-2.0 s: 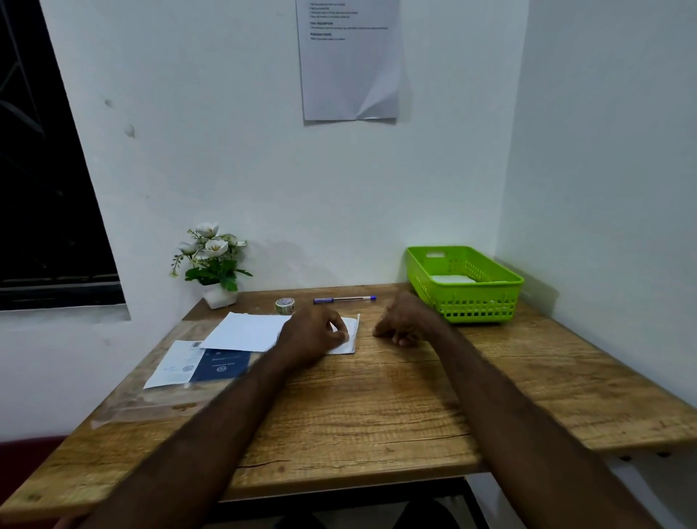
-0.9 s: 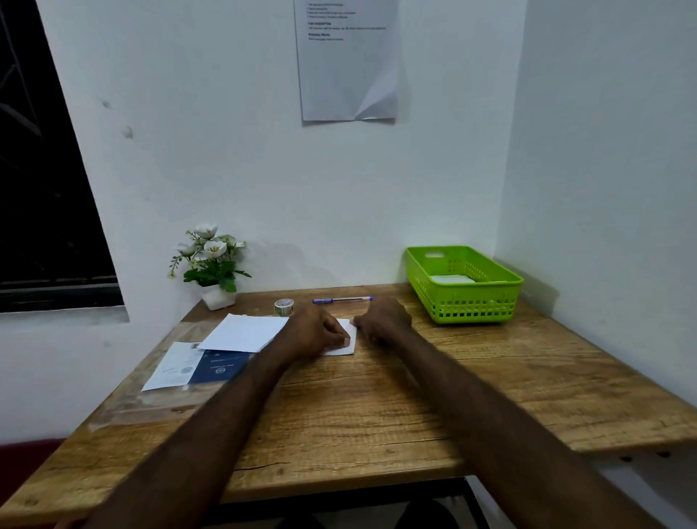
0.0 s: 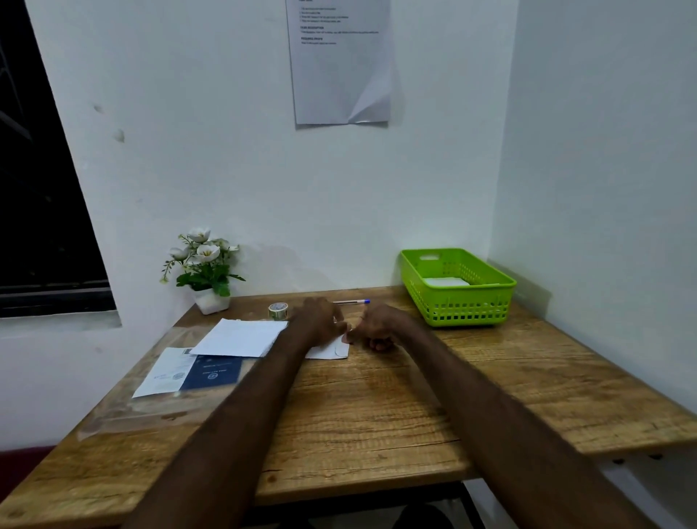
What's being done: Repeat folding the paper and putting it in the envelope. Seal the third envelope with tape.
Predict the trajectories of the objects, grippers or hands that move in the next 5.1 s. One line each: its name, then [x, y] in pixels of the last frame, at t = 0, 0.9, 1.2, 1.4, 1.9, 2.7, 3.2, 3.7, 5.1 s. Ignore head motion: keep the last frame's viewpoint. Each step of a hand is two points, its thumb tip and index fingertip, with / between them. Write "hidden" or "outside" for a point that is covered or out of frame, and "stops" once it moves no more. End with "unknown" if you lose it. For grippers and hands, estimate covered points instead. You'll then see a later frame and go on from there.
white envelope: [266, 339] [262, 337] [260, 335] [254, 326] [252, 318] [339, 352] [346, 377] stops
left hand: [349, 326]/[342, 323] [337, 287]/[336, 296] [332, 279]/[333, 284] [323, 271]/[324, 276] [319, 260]/[319, 265] [315, 280]/[302, 286] [314, 326]/[293, 319] [256, 307]/[268, 297] [317, 317]/[315, 323]
right hand: [346, 338]/[360, 340] [337, 289]/[336, 308] [336, 297]/[336, 309] [329, 307]/[330, 312] [330, 301]/[328, 305] [355, 278]/[358, 287] [351, 317]/[339, 304] [343, 323]/[321, 328] [337, 322]/[326, 322]

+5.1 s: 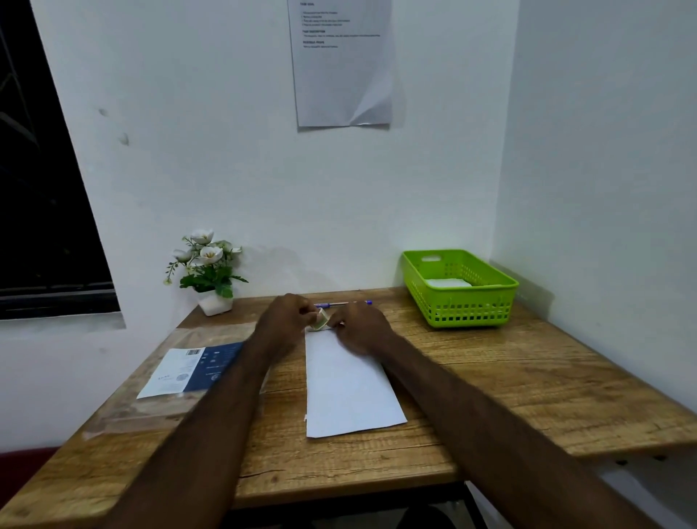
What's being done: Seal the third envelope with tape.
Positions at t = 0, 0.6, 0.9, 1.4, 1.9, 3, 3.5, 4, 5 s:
small green piece of tape: [321, 320] [317, 319] [317, 319] [317, 320] [319, 317] [329, 315] [333, 313] [342, 305] [352, 304]
left hand: [319, 318]/[317, 324] [313, 314]/[314, 323] [312, 313]/[315, 321] [303, 331]/[315, 320] [299, 321]/[310, 312] [318, 323]/[315, 325] [319, 322]/[306, 317] [322, 320]/[327, 316] [321, 298]/[344, 299]
right hand: [339, 323]/[328, 323] [317, 316]/[321, 312] [320, 316]/[323, 316] [326, 320]/[329, 322] [327, 317]/[332, 322] [337, 318]/[339, 324] [341, 317]/[341, 321] [354, 314]/[358, 311] [357, 306]/[363, 306]

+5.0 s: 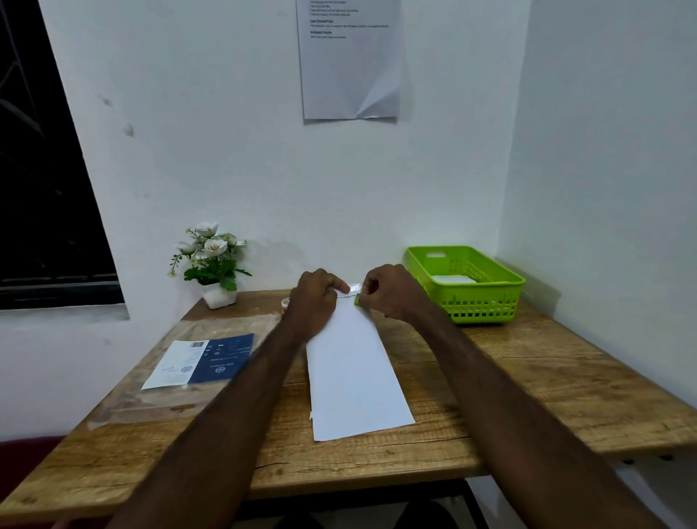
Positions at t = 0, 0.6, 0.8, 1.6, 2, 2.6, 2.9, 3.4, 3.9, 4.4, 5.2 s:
white envelope: [352, 363] [353, 368] [353, 367] [357, 360] [360, 358] [359, 360] [358, 361] [359, 360] [353, 358] [349, 342] [346, 344]
small green piece of tape: [357, 299] [355, 292] [355, 291] [348, 280] [356, 280] [354, 283] [354, 284] [352, 280] [353, 275] [362, 271] [355, 269]
left hand: [325, 292]/[348, 293] [350, 283]/[353, 288] [350, 282]/[352, 287] [338, 272]/[340, 277] [338, 275]/[342, 266] [342, 276]/[342, 279] [341, 276]/[341, 279] [342, 274]/[341, 278] [334, 262]/[318, 248] [329, 273]/[328, 278] [314, 266]/[322, 273]
right hand: [362, 301]/[368, 302] [358, 289]/[363, 288] [357, 288]/[362, 287] [354, 282]/[361, 289] [363, 278]/[366, 286] [362, 282]/[369, 290] [357, 283]/[366, 291] [346, 280]/[367, 277] [349, 279]/[354, 290] [359, 264]/[358, 276] [352, 278]/[345, 279]

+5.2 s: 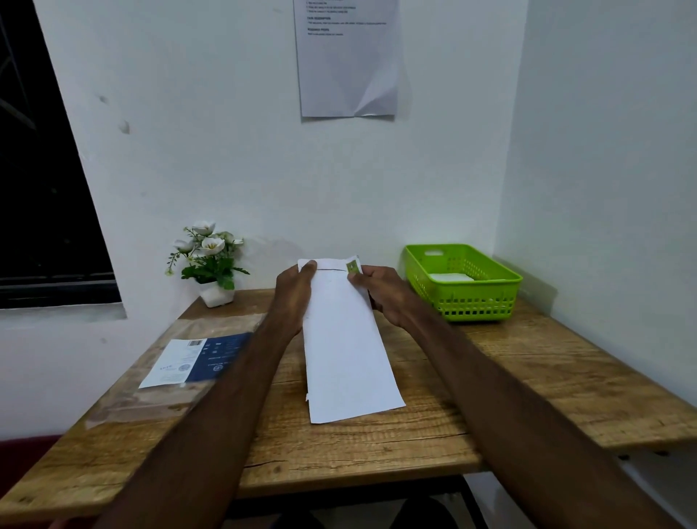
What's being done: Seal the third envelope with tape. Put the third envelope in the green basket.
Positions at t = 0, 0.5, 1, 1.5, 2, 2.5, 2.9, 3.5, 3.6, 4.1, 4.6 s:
white envelope: [344, 341] [349, 342] [352, 342] [345, 342] [345, 342] [344, 343] [343, 341] [338, 343] [344, 338] [447, 209] [508, 280]
small green piece of tape: [353, 267] [356, 268] [356, 267] [356, 267] [357, 267] [357, 267] [354, 268] [350, 271] [350, 264] [440, 143] hidden
left hand: [312, 264]/[321, 271] [315, 268]/[328, 271] [316, 263]/[327, 270] [310, 262]/[322, 273] [310, 261]/[322, 274] [308, 259]/[320, 272] [304, 260]/[318, 271] [302, 264]/[315, 277] [299, 262]/[314, 276] [294, 262]/[321, 283] [301, 264]/[325, 287]
right hand: [350, 276]/[343, 277] [354, 265]/[350, 277] [355, 263]/[355, 270] [354, 271]/[344, 274] [354, 273]/[343, 276] [357, 278]/[344, 275] [357, 315]/[349, 317] [349, 334]/[341, 326] [353, 327]/[346, 318] [461, 192]/[465, 200] [431, 245]/[430, 237]

